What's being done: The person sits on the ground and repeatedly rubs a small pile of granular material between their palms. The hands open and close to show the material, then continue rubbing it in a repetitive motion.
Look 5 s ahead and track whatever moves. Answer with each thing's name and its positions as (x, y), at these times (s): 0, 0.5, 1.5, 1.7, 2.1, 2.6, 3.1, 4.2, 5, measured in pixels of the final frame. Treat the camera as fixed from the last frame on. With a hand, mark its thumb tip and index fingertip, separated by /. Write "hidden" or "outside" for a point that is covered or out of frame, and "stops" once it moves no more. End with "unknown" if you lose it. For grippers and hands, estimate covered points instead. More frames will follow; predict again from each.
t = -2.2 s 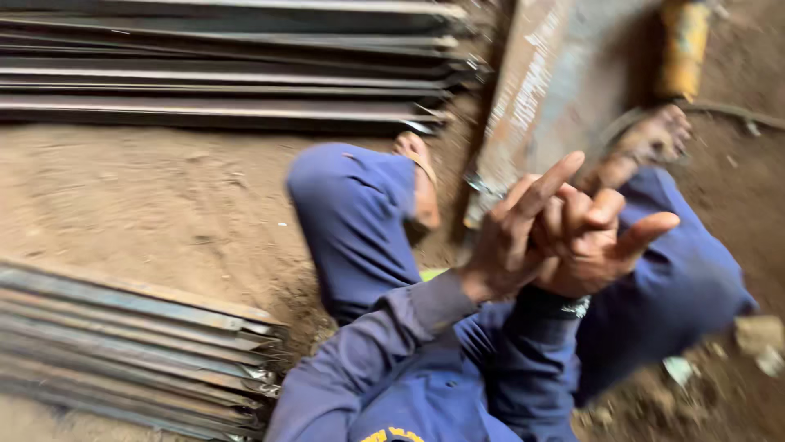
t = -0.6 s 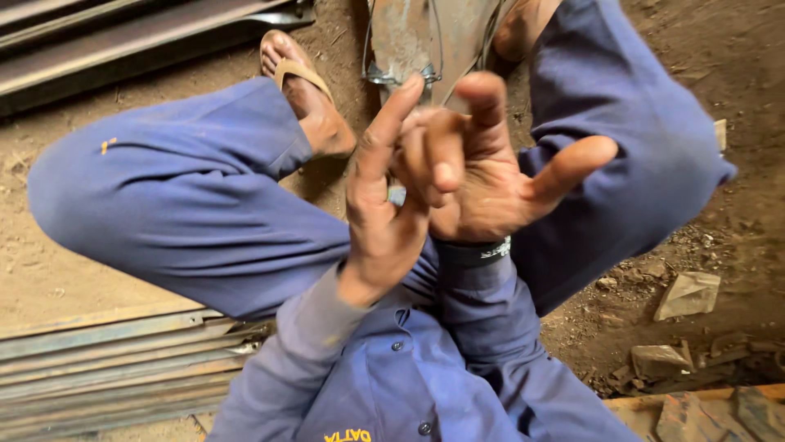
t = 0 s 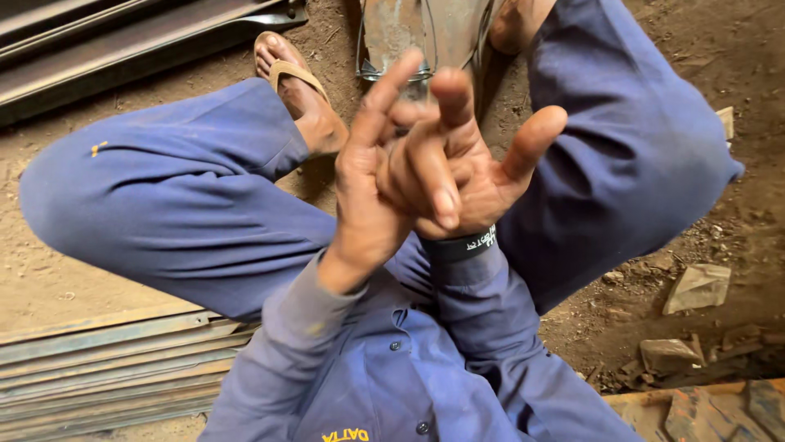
left hand: (433, 157)/(398, 75) (440, 145)/(374, 48) (452, 163)/(417, 84) (455, 143)/(421, 78) (479, 234)/(428, 72) (483, 241)/(412, 83) (433, 161)/(435, 111) (449, 155)/(427, 81) (458, 162)/(417, 66)
right hand: (571, 121)/(446, 75) (613, 151)/(451, 20) (632, 132)/(491, 12) (632, 123)/(491, 8) (641, 122)/(520, 19) (628, 121)/(519, 26) (588, 156)/(496, 44) (555, 101)/(462, 144) (555, 104)/(480, 165)

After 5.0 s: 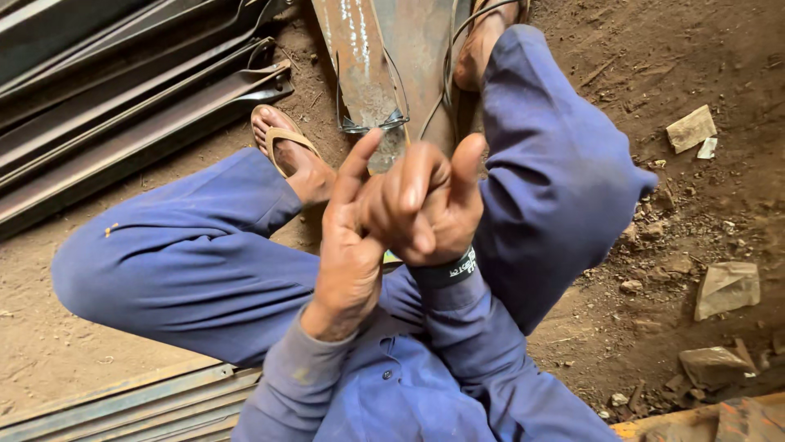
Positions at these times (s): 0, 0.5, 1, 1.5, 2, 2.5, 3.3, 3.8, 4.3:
small pile of brown granules: hidden hidden hidden hidden hidden (403, 201) (415, 209) (409, 206) (385, 221)
left hand: (409, 200)/(364, 123) (400, 181)/(338, 112) (387, 175)/(331, 127) (390, 165)/(338, 120) (394, 182)/(333, 141) (384, 179)/(333, 135) (405, 204)/(377, 134) (402, 223)/(371, 143) (259, 191)/(381, 142)
right hand: (477, 145)/(410, 208) (447, 122)/(363, 125) (502, 167)/(374, 130) (500, 137)/(394, 83) (539, 160)/(393, 97) (544, 153)/(404, 73) (561, 156)/(419, 76) (553, 156)/(412, 78) (508, 338)/(372, 144)

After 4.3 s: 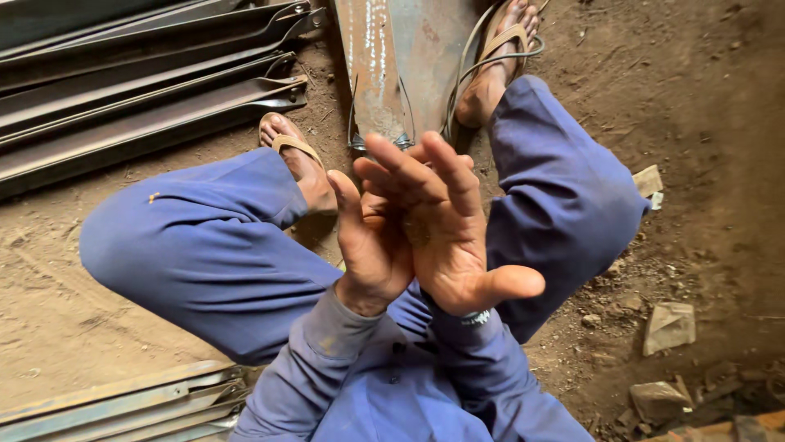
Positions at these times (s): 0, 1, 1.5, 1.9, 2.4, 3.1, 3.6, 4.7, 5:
small pile of brown granules: (424, 219) (381, 241) (390, 259) (443, 227) (452, 224) (463, 221) (437, 236) hidden hidden
left hand: (326, 182)/(428, 152) (334, 184)/(410, 169) (314, 238)/(409, 158) (376, 240)/(401, 145) (372, 227)/(387, 147) (265, 405)/(259, 190) (174, 292)/(197, 240) (423, 219)/(422, 193) (429, 222)/(402, 166)
right hand: (550, 299)/(435, 146) (745, 257)/(686, 176) (578, 206)/(455, 130) (515, 219)/(400, 115) (451, 238)/(417, 125) (519, 197)/(435, 129) (539, 181)/(441, 129) (472, 194)/(429, 151) (480, 170)/(432, 207)

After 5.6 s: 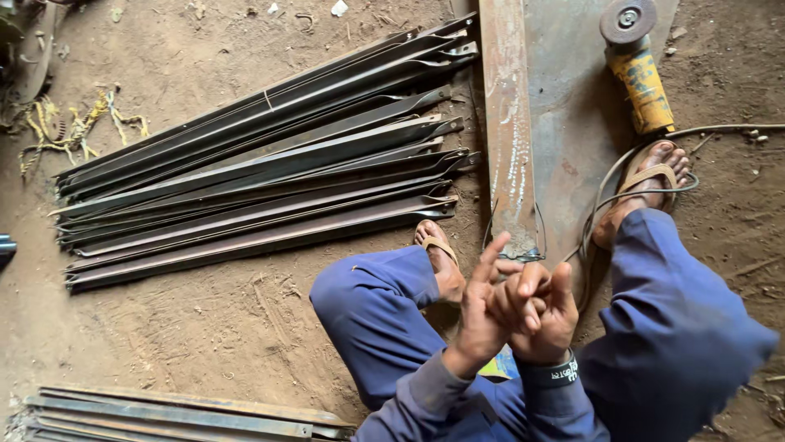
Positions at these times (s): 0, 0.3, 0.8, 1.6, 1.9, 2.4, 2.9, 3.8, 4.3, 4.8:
left hand: (530, 311)/(504, 245) (535, 320)/(528, 249) (530, 310)/(512, 251) (531, 303)/(523, 255) (536, 308)/(530, 248) (529, 298)/(517, 253) (535, 295)/(517, 247) (538, 305)/(530, 253) (524, 289)/(521, 243) (513, 293)/(503, 251)
right hand: (572, 266)/(526, 291) (593, 271)/(541, 295) (574, 272)/(523, 284) (594, 280)/(529, 285) (623, 292)/(541, 286) (612, 285)/(530, 273) (615, 286)/(545, 280) (616, 290)/(553, 286) (591, 282)/(532, 272) (625, 300)/(529, 268)

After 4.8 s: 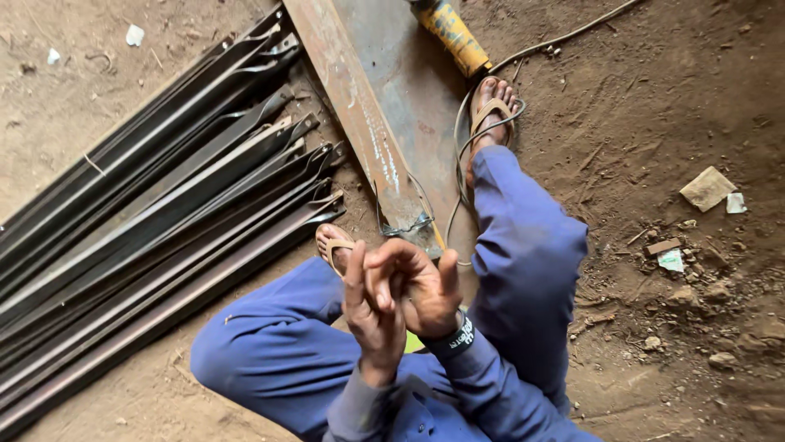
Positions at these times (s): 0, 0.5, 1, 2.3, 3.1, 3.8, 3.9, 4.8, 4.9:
left hand: (386, 280)/(352, 249) (394, 277)/(362, 246) (384, 287)/(347, 251) (393, 295)/(387, 301) (408, 286)/(365, 251) (407, 281)/(371, 243) (415, 287)/(368, 245) (426, 301)/(408, 250) (399, 288)/(376, 248)
right hand: (463, 250)/(376, 256) (480, 238)/(378, 218) (476, 235)/(370, 212) (440, 289)/(379, 241) (430, 245)/(394, 277) (438, 245)/(391, 277) (447, 241)/(401, 271) (478, 248)/(403, 287) (471, 252)/(393, 287)

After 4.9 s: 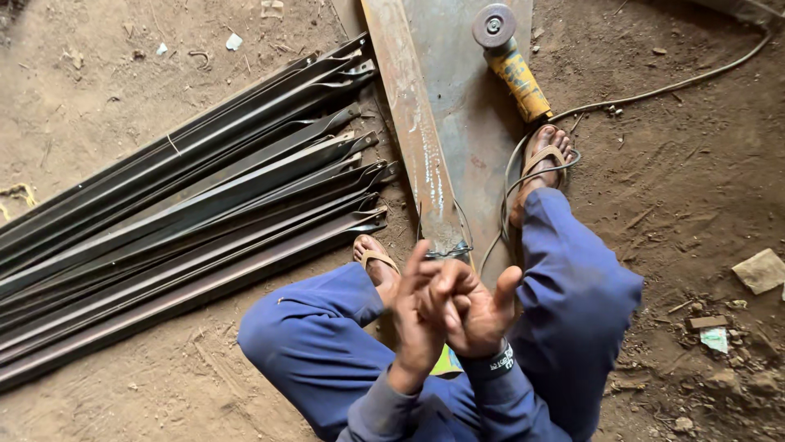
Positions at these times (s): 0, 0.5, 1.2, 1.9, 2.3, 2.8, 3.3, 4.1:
left hand: (441, 297)/(423, 255) (438, 304)/(401, 265) (458, 295)/(433, 249) (479, 303)/(461, 249) (485, 310)/(475, 255) (461, 285)/(430, 244) (465, 293)/(426, 246) (461, 298)/(432, 259)
right hand: (526, 274)/(444, 293) (517, 291)/(431, 291) (504, 267)/(453, 292) (533, 271)/(484, 303) (534, 278)/(479, 313) (528, 270)/(463, 282) (513, 266)/(465, 288) (518, 275)/(463, 293)

